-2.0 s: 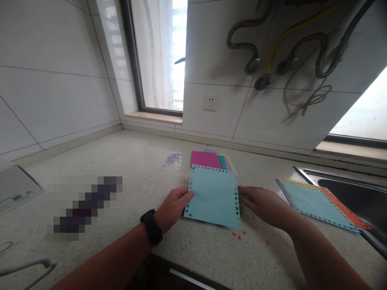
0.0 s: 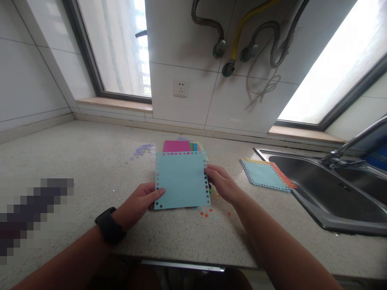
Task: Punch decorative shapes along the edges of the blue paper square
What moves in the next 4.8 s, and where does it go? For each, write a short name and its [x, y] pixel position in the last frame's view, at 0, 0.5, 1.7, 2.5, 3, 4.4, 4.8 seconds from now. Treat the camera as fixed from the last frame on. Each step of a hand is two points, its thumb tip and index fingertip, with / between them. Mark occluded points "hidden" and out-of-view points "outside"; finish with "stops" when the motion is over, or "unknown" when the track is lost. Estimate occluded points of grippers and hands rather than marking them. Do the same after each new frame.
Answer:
light blue paper square: [181, 180] [182, 181] [184, 184] [185, 182] [178, 172] [151, 159] [137, 166]
red craft punch: [187, 201] [187, 201] [187, 201] [187, 201] [187, 201] [215, 158] [213, 171]
left hand: [166, 190]/[163, 201] [168, 191]/[163, 204] [168, 199]/[161, 214] [163, 196]/[160, 213] [167, 189]/[163, 206] [163, 183]/[154, 201] [162, 184]/[154, 201]
right hand: [204, 169]/[202, 179] [204, 168]/[202, 178] [204, 167]/[203, 176] [204, 167]/[204, 176] [212, 161]/[205, 163] [216, 164]/[221, 156] [203, 184]/[217, 166]

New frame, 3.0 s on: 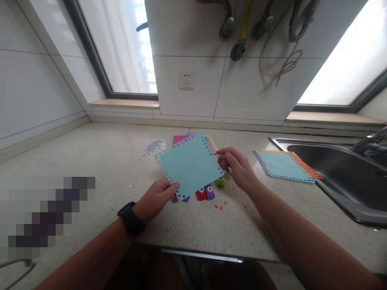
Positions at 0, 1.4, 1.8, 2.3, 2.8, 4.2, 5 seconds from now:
light blue paper square: [190, 166] [163, 155] [150, 162] [149, 165] [151, 166] [178, 157] [182, 161]
red craft punch: [201, 194] [231, 149] [230, 163] [222, 173] [222, 175] [205, 174] [191, 187]
left hand: [181, 184]/[177, 199] [175, 177]/[169, 195] [175, 178]/[169, 195] [177, 180]/[168, 198] [181, 180]/[171, 197] [179, 181]/[173, 198] [183, 186]/[179, 200]
right hand: [224, 153]/[217, 156] [230, 156]/[236, 147] [218, 177]/[232, 157] [211, 192]/[222, 169] [210, 195]/[222, 171] [198, 176]/[200, 174] [188, 188]/[186, 192]

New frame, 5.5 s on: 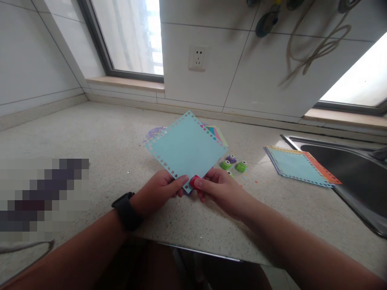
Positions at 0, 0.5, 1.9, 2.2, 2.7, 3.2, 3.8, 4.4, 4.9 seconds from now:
red craft punch: [195, 182] [195, 183] [197, 189] [197, 185] [207, 189] [201, 197] stops
left hand: [188, 178]/[181, 195] [187, 179]/[181, 196] [190, 186]/[183, 202] [188, 183]/[182, 198] [183, 174]/[181, 191] [179, 175]/[176, 191] [180, 177]/[178, 185] [183, 177]/[183, 191] [183, 177]/[178, 190]
right hand: [192, 181]/[190, 186] [192, 183]/[190, 189] [191, 194]/[193, 198] [194, 187]/[195, 189] [203, 194]/[206, 195] [202, 200]/[203, 202] [208, 169]/[212, 179] [212, 161]/[219, 179] [215, 159]/[222, 177]

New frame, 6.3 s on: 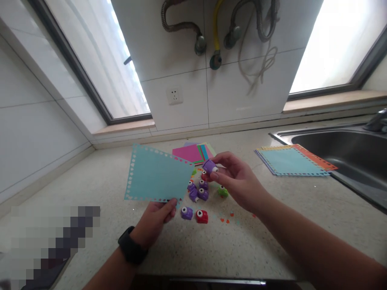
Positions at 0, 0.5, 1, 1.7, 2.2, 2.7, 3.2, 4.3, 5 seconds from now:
light blue paper square: [157, 176] [155, 181] [154, 182] [158, 182] [168, 176] stops
purple craft punch: [210, 168] [209, 183] [207, 187] [205, 186] [199, 188] [193, 193] [188, 198] [186, 202] [185, 203]
left hand: [177, 198]/[173, 216] [177, 201]/[174, 216] [178, 201]/[174, 216] [179, 203]/[173, 219] [180, 201]/[175, 221] [182, 203]/[177, 219] [183, 206]/[180, 221] [184, 208]/[182, 221] [183, 207]/[183, 220]
right hand: [210, 175]/[214, 164] [200, 197]/[210, 177] [198, 200]/[208, 180] [196, 199]/[204, 180] [192, 192]/[199, 190] [190, 194]/[194, 197] [187, 199]/[191, 205] [184, 204]/[188, 209] [183, 203]/[189, 207]

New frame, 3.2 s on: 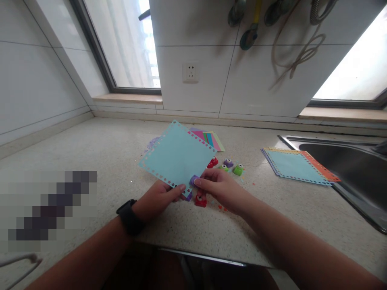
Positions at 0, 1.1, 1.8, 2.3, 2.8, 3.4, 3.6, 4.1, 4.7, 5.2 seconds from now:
purple craft punch: [195, 180] [193, 183] [192, 184] [192, 185] [192, 184] [192, 186] [192, 185] [205, 176] [206, 191] [205, 190]
left hand: [185, 187]/[180, 200] [186, 189]/[183, 201] [186, 188]/[183, 200] [186, 188]/[183, 201] [186, 188]/[181, 201] [187, 190]/[182, 203] [186, 189]/[180, 202] [182, 184]/[178, 199] [179, 182]/[185, 193] [181, 184]/[179, 196]
right hand: [194, 181]/[195, 187] [190, 185]/[191, 190] [189, 184]/[192, 189] [188, 185]/[193, 190] [189, 185]/[193, 190] [188, 186]/[191, 190] [189, 186]/[193, 189] [203, 175]/[205, 181] [206, 195]/[212, 201] [209, 170]/[208, 170]

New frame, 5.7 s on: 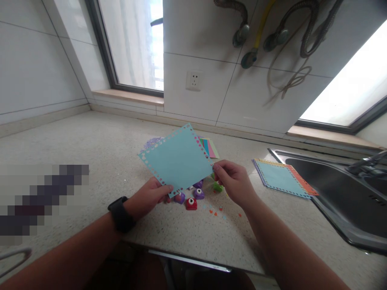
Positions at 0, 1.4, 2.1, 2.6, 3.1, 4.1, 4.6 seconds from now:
light blue paper square: [178, 160] [187, 166] [179, 161] [174, 167] [163, 153] [165, 150] [169, 155]
purple craft punch: [198, 184] [198, 184] [198, 184] [198, 184] [198, 184] [198, 182] [222, 157]
left hand: [176, 188]/[175, 197] [169, 186]/[171, 197] [177, 181]/[173, 188] [174, 178]/[170, 184] [171, 175]/[173, 175] [169, 169]/[170, 166] [172, 175]/[170, 175]
right hand: [213, 166]/[212, 173] [215, 164]/[214, 170] [215, 164]/[215, 170] [225, 167]/[221, 167] [228, 165]/[223, 161] [198, 185]/[197, 179] [222, 160]/[226, 156]

